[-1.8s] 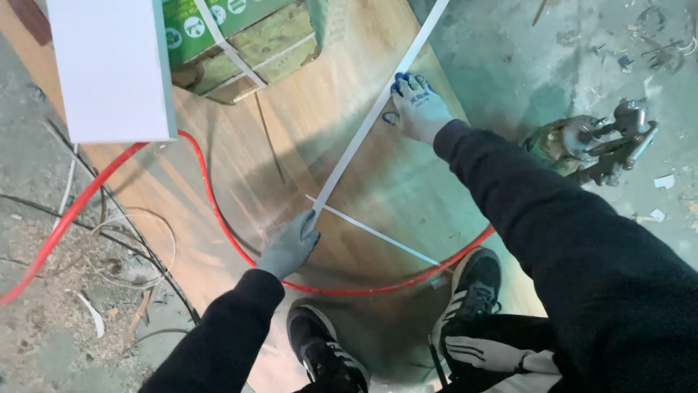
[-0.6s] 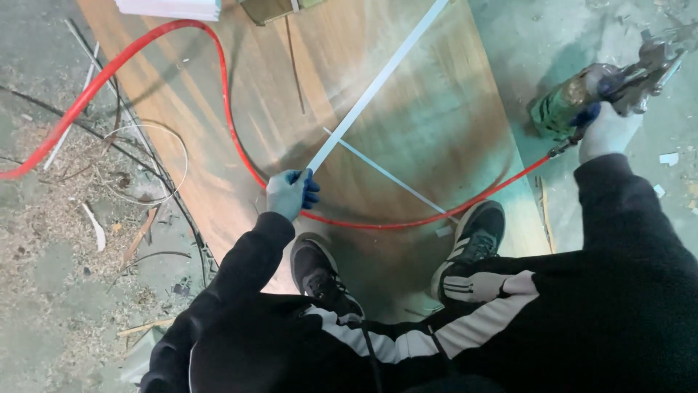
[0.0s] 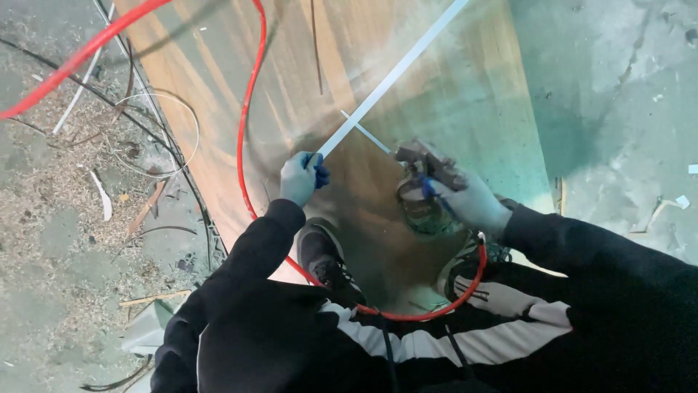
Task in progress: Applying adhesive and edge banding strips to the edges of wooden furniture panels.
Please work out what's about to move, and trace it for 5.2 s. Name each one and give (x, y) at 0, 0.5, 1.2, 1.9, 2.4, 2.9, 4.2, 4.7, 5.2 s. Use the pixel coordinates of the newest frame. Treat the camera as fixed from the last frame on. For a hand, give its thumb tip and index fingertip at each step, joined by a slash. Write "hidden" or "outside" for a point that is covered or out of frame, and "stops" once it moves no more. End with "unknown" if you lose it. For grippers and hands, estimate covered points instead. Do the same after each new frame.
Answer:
long white edge banding strip: (395, 74) (390, 78) (385, 84) (381, 86) (382, 84) stops
metal glue spray gun: (428, 186) (432, 186) (424, 197) (422, 209) (503, 152) (504, 150) (531, 132) (491, 152) (485, 163)
right hand: (402, 187)/(410, 157) (419, 190)/(425, 158) (409, 207)/(408, 177) (419, 220)/(412, 192) (506, 150)/(513, 93) (496, 144)/(504, 131) (542, 124)/(542, 116) (482, 149)/(492, 126) (489, 156)/(488, 106)

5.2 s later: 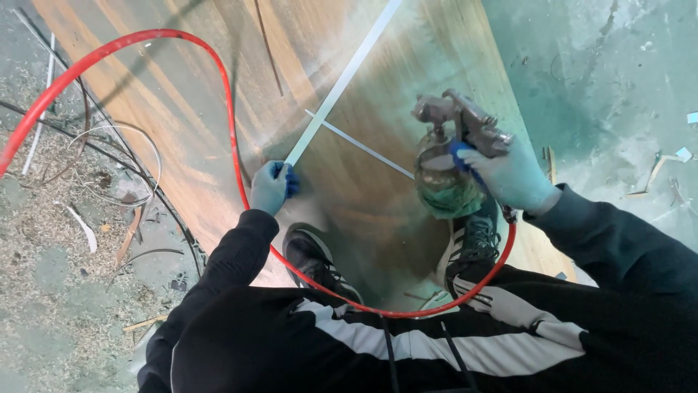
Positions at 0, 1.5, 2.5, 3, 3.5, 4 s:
long white edge banding strip: (349, 73) (347, 74) (354, 62) (356, 60) stops
metal glue spray gun: (454, 155) (500, 110) (510, 77) (573, 18) (567, 9) outside
right hand: (458, 147)/(450, 93) (509, 105)/(505, 99) (508, 69)/(505, 40) outside outside outside

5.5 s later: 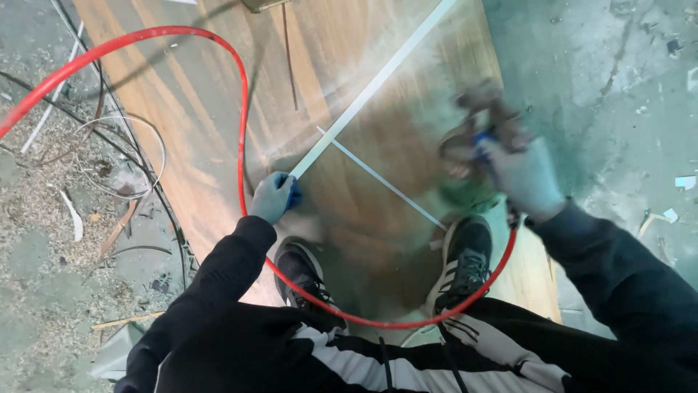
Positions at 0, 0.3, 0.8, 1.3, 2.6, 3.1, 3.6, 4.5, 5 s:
long white edge banding strip: (373, 87) (370, 90) (370, 87) (367, 89) (384, 70) (385, 66) (393, 62) outside hidden
metal glue spray gun: (478, 147) (470, 159) (463, 158) (432, 195) (609, 137) (620, 103) (511, 107) (508, 110) (501, 102)
left hand: (296, 178)/(298, 181) (295, 178)/(297, 180) (297, 183)/(296, 178) (306, 185)/(294, 172) (304, 172)/(293, 164) (322, 177)/(302, 156) (315, 143)/(302, 130) outside/(340, 24) unknown
right hand: (477, 142)/(483, 129) (472, 141)/(478, 126) (452, 150)/(458, 135) (435, 191)/(429, 164) (625, 146)/(630, 153) (625, 113)/(647, 114) (508, 124)/(511, 131) (501, 148)/(562, 102) (519, 46)/outside

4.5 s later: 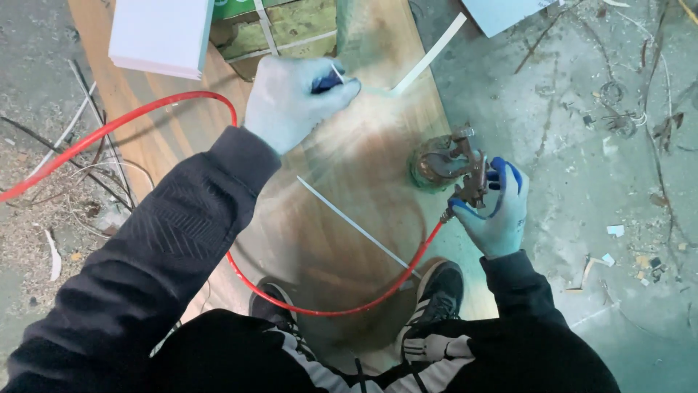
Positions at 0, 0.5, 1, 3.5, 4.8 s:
long white edge banding strip: (401, 87) hidden hidden outside hidden
metal glue spray gun: (449, 166) (424, 163) (424, 163) (424, 163) hidden
narrow white furniture panel: (160, 35) (160, 35) (157, 4) hidden hidden
right hand: (452, 196)/(495, 161) (448, 122)/(467, 84) (181, 23)/(192, 38) unknown

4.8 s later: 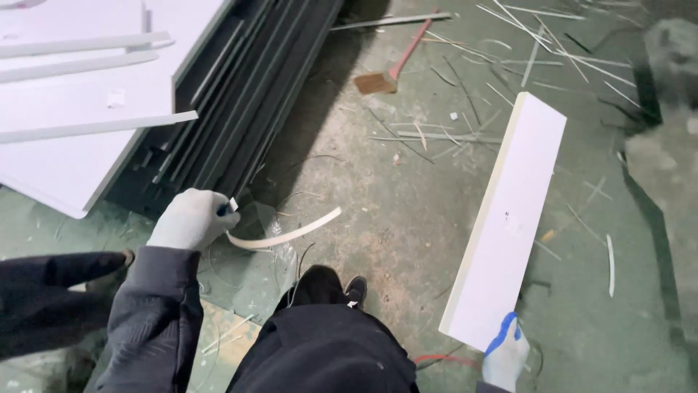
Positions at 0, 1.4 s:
long white edge banding strip: (278, 239) outside
narrow white furniture panel: (506, 218) outside
left hand: (236, 217)/(221, 222) outside
right hand: (514, 313)/(494, 317) outside

